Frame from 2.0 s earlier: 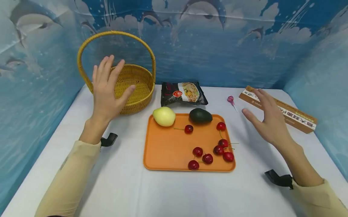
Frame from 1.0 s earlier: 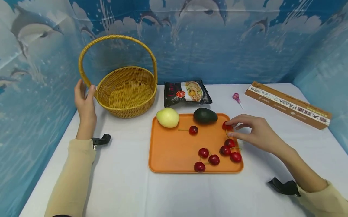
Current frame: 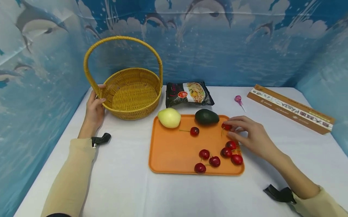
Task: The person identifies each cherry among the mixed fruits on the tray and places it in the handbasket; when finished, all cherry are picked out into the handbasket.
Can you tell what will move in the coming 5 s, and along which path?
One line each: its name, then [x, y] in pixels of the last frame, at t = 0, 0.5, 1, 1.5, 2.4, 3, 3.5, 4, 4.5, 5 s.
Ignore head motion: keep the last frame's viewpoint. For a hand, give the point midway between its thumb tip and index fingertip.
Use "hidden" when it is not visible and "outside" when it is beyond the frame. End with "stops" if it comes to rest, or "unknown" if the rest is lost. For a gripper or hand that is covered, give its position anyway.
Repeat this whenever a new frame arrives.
red cherry: [227, 127] [226, 127] [229, 121] [191, 108] [159, 97] [151, 93] stops
dark red cherry: [195, 131] [195, 131] [195, 131] [195, 131] [195, 131] [195, 131] [195, 131] [195, 131] [195, 131] [187, 136]
right hand: [232, 130] [229, 130] [231, 123] [194, 108] [160, 99] [161, 99] [174, 102] [189, 120] [200, 124] [190, 138]

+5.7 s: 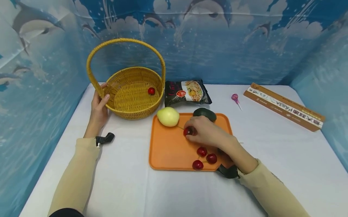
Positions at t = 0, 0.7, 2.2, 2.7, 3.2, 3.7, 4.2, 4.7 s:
dark red cherry: [188, 131] [181, 114] [152, 98] stops
right hand: [190, 134] [185, 116] [168, 114] [184, 127] [193, 147] [198, 153] [201, 152] [201, 147]

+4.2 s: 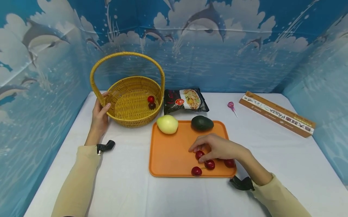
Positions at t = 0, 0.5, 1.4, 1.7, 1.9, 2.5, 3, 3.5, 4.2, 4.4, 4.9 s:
red cherry: [200, 156] [198, 152] [182, 125] [168, 111] [160, 105] [150, 107] [147, 111] stops
right hand: [200, 157] [199, 153] [184, 125] [170, 110] [162, 105] [153, 104] [159, 106] [179, 128] [201, 149] [205, 152] [205, 158]

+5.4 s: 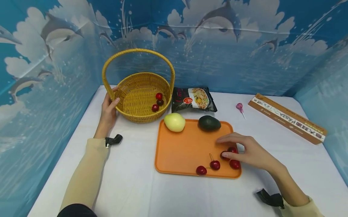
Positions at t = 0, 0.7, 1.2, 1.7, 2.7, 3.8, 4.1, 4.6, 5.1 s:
red cherry: [232, 151] [232, 151] [233, 149] [233, 147] [189, 123] [149, 110] stops
right hand: [225, 149] [229, 151] [235, 152] [234, 149] [191, 124] [173, 111] [182, 120] [204, 138] [222, 142]

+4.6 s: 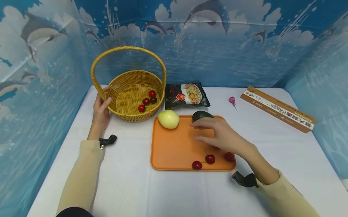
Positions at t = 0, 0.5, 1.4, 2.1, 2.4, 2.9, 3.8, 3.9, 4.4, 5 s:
red cherry: [217, 146] [217, 146] [218, 142] [213, 138] [205, 124] [179, 105] [148, 102] [151, 108] stops
right hand: [198, 133] [216, 137] [218, 143] [214, 141] [205, 126] [179, 107] [153, 102] [154, 103] [168, 114] [183, 141]

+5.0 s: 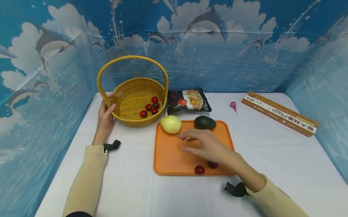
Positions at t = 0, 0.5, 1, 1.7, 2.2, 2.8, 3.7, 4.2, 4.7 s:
red cherry: [213, 165] [213, 165] [213, 165] [213, 164] [215, 163] [218, 165] [218, 154] [217, 151] [199, 134]
right hand: [185, 145] [198, 156] [206, 158] [212, 156] [210, 154] [215, 156] [215, 152] [217, 150] [201, 136]

